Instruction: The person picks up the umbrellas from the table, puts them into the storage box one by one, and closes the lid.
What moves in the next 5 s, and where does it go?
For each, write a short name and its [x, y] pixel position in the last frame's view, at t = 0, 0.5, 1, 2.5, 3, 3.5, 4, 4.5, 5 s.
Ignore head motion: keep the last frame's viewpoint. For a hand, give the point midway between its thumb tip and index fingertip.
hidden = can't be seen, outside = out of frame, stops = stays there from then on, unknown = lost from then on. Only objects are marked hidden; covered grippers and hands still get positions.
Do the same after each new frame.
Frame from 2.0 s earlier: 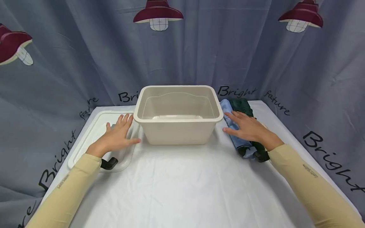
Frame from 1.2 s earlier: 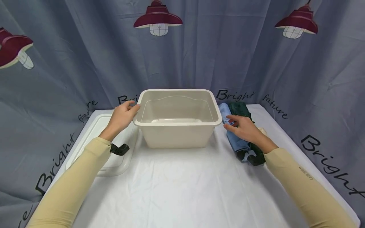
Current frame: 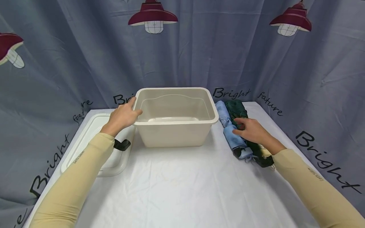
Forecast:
light blue folded umbrella: [236, 142] [236, 142] [236, 142] [232, 142] [232, 141] [233, 142] [232, 142] [232, 141] [232, 132]
right hand: [238, 126] [237, 130] [236, 131] [231, 131] [230, 131] [230, 131] [230, 131] [231, 130] [230, 120]

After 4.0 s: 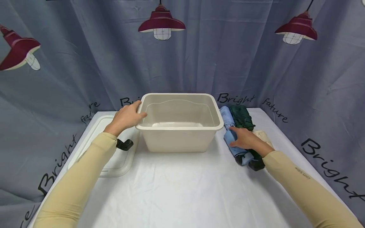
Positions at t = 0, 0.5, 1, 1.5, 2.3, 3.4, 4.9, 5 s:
light blue folded umbrella: [237, 147] [237, 146] [236, 137] [235, 126] [231, 109] [206, 101] [173, 110] [172, 111]
right hand: [234, 136] [236, 134] [235, 125] [234, 114] [230, 96] [206, 88] [173, 101] [173, 102]

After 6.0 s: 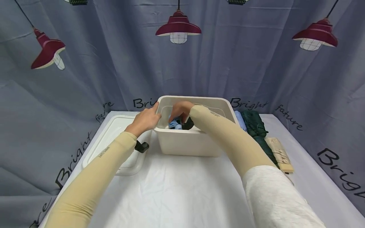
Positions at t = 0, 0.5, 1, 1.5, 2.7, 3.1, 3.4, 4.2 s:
light blue folded umbrella: [175, 125] [173, 127] [167, 126] [166, 127] [167, 127] stops
right hand: [176, 121] [175, 125] [172, 126] [173, 126] [176, 127] [173, 127] [173, 123] [185, 114]

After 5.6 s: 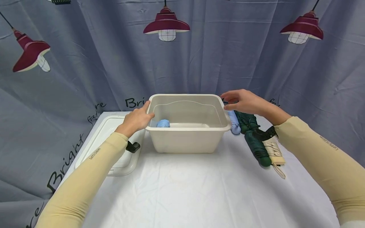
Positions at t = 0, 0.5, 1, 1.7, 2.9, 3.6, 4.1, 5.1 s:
right hand: [226, 103] [241, 110] [247, 116] [249, 124] [253, 132] [254, 133] [254, 134] [252, 135]

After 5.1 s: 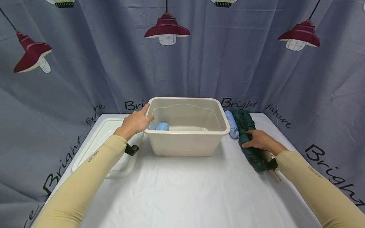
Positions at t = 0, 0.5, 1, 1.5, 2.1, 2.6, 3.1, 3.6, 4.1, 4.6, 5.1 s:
dark green folded umbrella: [252, 152] [250, 153] [250, 152] [251, 152] [250, 148] [247, 141] [245, 133] [242, 124] [235, 117] [223, 108] [209, 106]
right hand: [250, 139] [247, 139] [247, 139] [248, 138] [246, 134] [243, 127] [241, 119] [238, 110] [231, 101] [220, 95] [207, 93]

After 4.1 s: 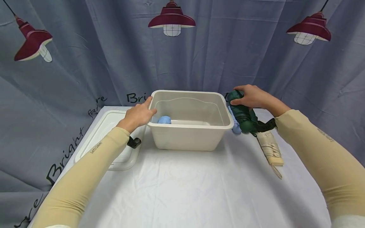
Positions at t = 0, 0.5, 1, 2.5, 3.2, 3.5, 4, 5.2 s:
dark green folded umbrella: [240, 112] [228, 103] [214, 100] [186, 113] [181, 119] [179, 120] [176, 122] [176, 122]
right hand: [236, 97] [225, 90] [212, 87] [182, 105] [179, 117] [180, 120] [181, 120] [179, 118]

